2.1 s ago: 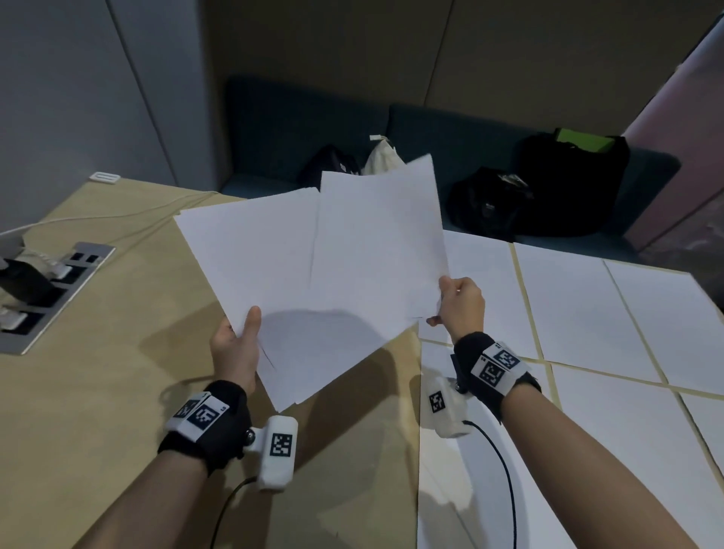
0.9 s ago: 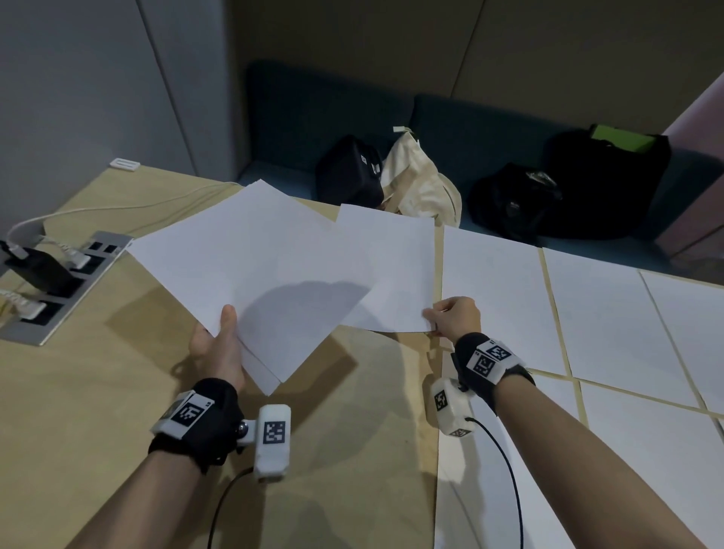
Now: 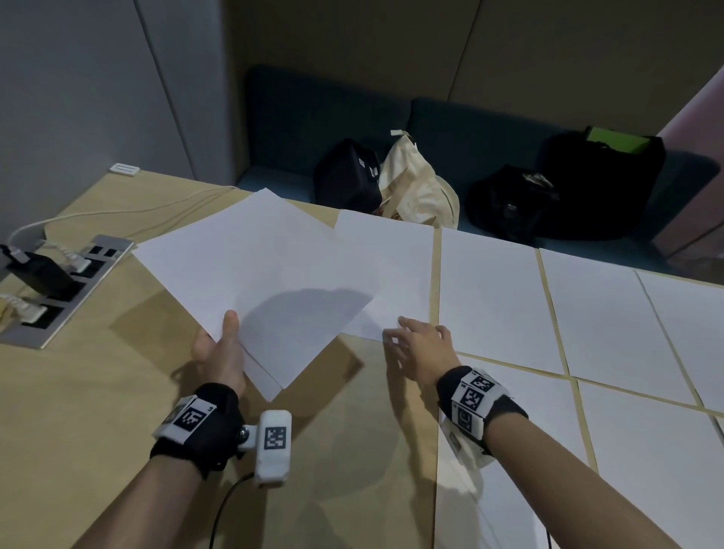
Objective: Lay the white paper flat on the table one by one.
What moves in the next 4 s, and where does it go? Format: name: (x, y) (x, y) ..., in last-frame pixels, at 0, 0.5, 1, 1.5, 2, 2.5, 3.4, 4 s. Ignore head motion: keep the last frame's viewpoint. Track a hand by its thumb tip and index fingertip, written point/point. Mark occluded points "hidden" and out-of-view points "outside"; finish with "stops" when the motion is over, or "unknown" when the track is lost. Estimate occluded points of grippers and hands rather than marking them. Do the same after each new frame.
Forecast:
white paper sheet: (388, 276) (391, 273) (393, 275) (401, 288) stops
white paper sheet: hidden hidden hidden hidden (350, 314) (413, 300) (365, 436) (362, 444)
white paper stack, thinning to one sheet: (257, 286) (261, 288) (264, 290) (303, 295) (307, 328) (312, 330) (211, 346) (219, 350)
left hand: (231, 310)/(231, 314) (233, 313)/(231, 319) (238, 312)/(237, 316) (261, 313)/(257, 312) (283, 333)/(283, 329) (273, 352)/(272, 345) (191, 384)/(191, 388) (197, 390)/(192, 390)
right hand: (393, 340)/(385, 337) (399, 333)/(391, 326) (399, 337)/(390, 329) (414, 304)/(407, 321) (420, 316)/(435, 326) (477, 329)/(472, 337) (438, 462)/(444, 436) (419, 447)/(414, 421)

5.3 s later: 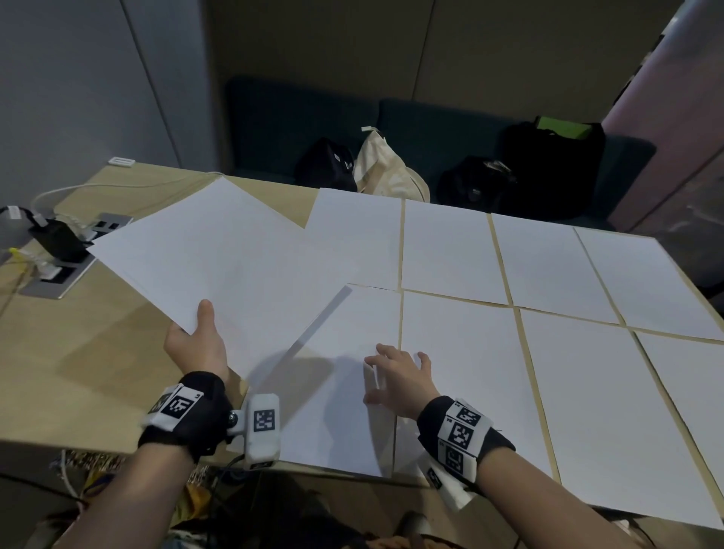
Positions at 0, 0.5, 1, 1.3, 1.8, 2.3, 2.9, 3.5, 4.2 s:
white paper sheet: hidden hidden hidden hidden (282, 247) (269, 234) (254, 229) (233, 220) (245, 211)
white paper stack, thinning to one sheet: (224, 275) (233, 273) (277, 282) (290, 282) (195, 243) (176, 229) (193, 343) (202, 356) (200, 360)
left hand: (204, 299)/(198, 305) (211, 295)/(206, 300) (247, 294)/(244, 294) (247, 288)/(247, 287) (233, 262)/(233, 270) (205, 279)/(212, 270) (124, 347)/(121, 330) (180, 367)/(142, 317) (166, 370)/(134, 318)
right hand: (365, 394)/(365, 356) (363, 395)/(363, 360) (374, 269)/(362, 286) (395, 236)/(372, 260) (348, 269)/(356, 269) (341, 239)/(341, 257) (305, 240)/(301, 239) (285, 257)/(282, 245) (271, 254)/(274, 249)

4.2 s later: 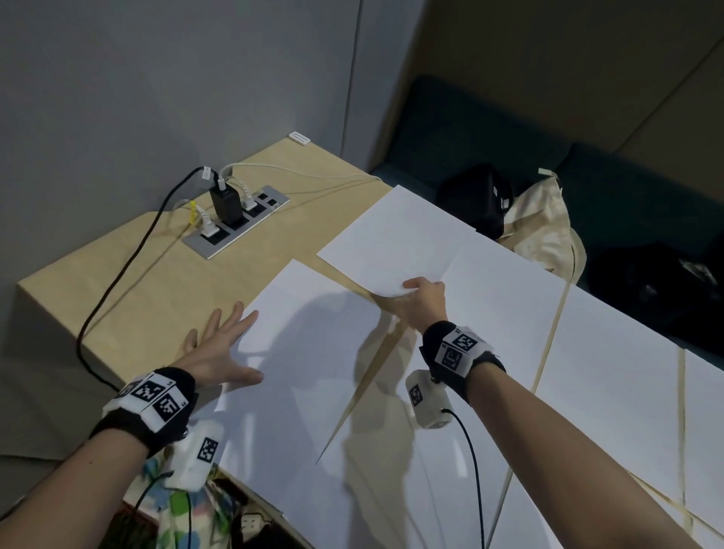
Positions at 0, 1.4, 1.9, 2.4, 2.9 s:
right hand: (402, 296)/(405, 288) (385, 300)/(375, 303) (385, 300)/(377, 302) (384, 298)/(378, 295) (363, 341)/(364, 319)

